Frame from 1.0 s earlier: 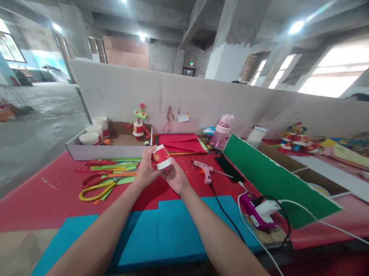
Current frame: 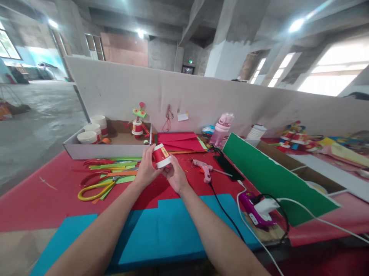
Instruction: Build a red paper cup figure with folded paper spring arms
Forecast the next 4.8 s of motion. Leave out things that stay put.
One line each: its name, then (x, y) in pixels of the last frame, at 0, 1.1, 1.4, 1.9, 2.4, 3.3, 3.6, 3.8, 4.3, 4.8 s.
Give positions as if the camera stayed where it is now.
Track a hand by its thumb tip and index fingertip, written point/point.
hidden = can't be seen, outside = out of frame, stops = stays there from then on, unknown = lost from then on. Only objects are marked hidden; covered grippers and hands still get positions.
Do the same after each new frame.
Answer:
pink hot glue gun: (204, 167) (203, 165) (205, 159) (192, 159) (189, 159) (189, 158) (190, 158) (191, 158) stops
left hand: (163, 164)/(157, 145) (155, 162)/(153, 145) (155, 162)/(153, 145) (155, 162)/(153, 145) (157, 163)/(154, 145) (157, 163)/(154, 144) (156, 162)/(153, 144) (156, 162)/(153, 144) (158, 164)/(154, 145) (159, 164)/(155, 145)
right hand: (171, 158)/(168, 154) (204, 172)/(205, 171) (205, 164)/(207, 170) (192, 167)/(190, 172) (189, 168)/(188, 173) (190, 167)/(190, 173) (190, 166)/(190, 172) (191, 166)/(191, 172) (192, 167)/(193, 174) (193, 166)/(194, 173)

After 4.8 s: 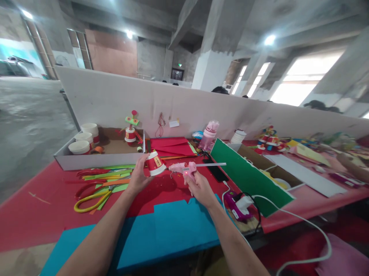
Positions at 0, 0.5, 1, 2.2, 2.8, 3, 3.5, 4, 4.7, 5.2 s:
red and white paper cup with cardboard base: (155, 164) (155, 164) (156, 164) (157, 164) (157, 165) (157, 165) (150, 161) (147, 162) (151, 165) (151, 166)
pink hot glue gun: (185, 169) (186, 168) (186, 168) (188, 167) (188, 167) (188, 167) (191, 167) (188, 164) (180, 161) (180, 161)
left hand: (154, 172)/(150, 155) (155, 173)/(150, 155) (156, 173)/(151, 156) (156, 174)/(152, 156) (156, 174)/(152, 156) (156, 175)/(152, 156) (155, 171)/(145, 153) (146, 163)/(150, 161) (152, 166)/(152, 162) (152, 166)/(153, 161)
right hand: (185, 174)/(186, 179) (186, 174)/(187, 181) (186, 173)/(188, 181) (187, 173)/(190, 181) (187, 172)/(190, 179) (188, 172)/(190, 180) (190, 171)/(191, 177) (186, 169)/(186, 176) (179, 166)/(178, 170) (178, 166)/(178, 170)

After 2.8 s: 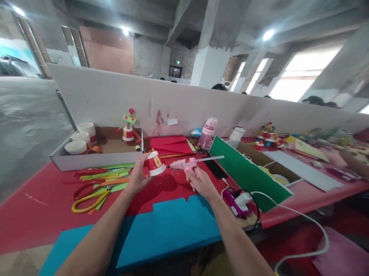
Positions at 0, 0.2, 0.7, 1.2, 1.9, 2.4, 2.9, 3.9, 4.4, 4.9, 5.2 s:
red and white paper cup with cardboard base: (155, 163) (155, 164) (148, 160) (145, 160) (149, 164) stops
pink hot glue gun: (186, 165) (187, 165) (189, 165) (186, 162) (178, 159) (178, 159) (177, 161) (179, 162) stops
left hand: (154, 173)/(150, 154) (155, 173)/(150, 155) (154, 169)/(142, 152) (144, 162)/(148, 160) (150, 165)/(150, 160) stops
right hand: (186, 170)/(189, 177) (186, 170)/(189, 178) (188, 168)/(189, 175) (185, 167)/(185, 174) (177, 164)/(176, 168) (176, 164)/(176, 168) (176, 166)/(177, 170) (177, 167)/(178, 171) stops

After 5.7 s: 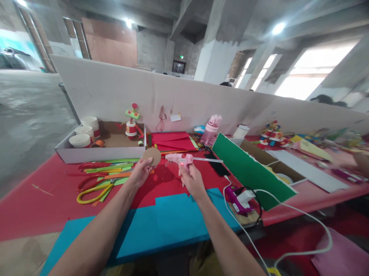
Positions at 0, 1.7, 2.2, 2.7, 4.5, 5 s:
pink hot glue gun: (182, 159) (178, 163) (178, 162) (178, 161) (173, 165) (174, 165)

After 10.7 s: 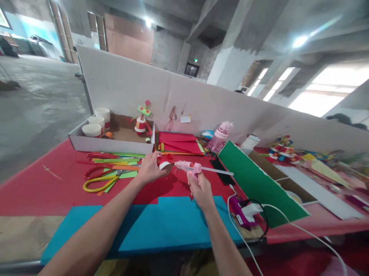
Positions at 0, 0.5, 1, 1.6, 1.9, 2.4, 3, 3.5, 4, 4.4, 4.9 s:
red and white paper cup with cardboard base: (164, 163) (164, 164) (164, 162) (161, 158) (159, 157) (166, 164) (167, 165) (161, 154) (165, 155) (165, 158) (164, 158)
pink hot glue gun: (190, 168) hidden hidden (202, 171) stops
left hand: (167, 169)/(162, 157) (168, 169)/(163, 157) (166, 166)/(161, 154) (163, 160)/(156, 151) (159, 157)/(153, 150) (166, 164)/(162, 154) (169, 165)/(164, 155) (159, 161)/(161, 146) (166, 165)/(168, 149) (163, 157)/(157, 148) (166, 159)/(160, 147)

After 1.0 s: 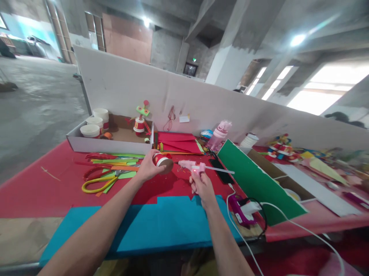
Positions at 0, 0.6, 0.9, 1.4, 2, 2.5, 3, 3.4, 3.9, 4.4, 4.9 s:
red and white paper cup with cardboard base: (163, 162) (159, 158) (158, 156) (165, 164) (166, 165) (160, 154) (164, 155) (164, 157) (163, 158) (156, 153) (149, 151)
left hand: (165, 166)/(160, 154) (162, 160)/(155, 151) (158, 157)/(152, 150) (165, 164)/(161, 154) (167, 165)/(163, 154) (158, 161)/(160, 145) (165, 165)/(166, 149) (162, 157)/(156, 147) (165, 159)/(158, 147) (152, 149)/(147, 148) (147, 146)/(141, 145)

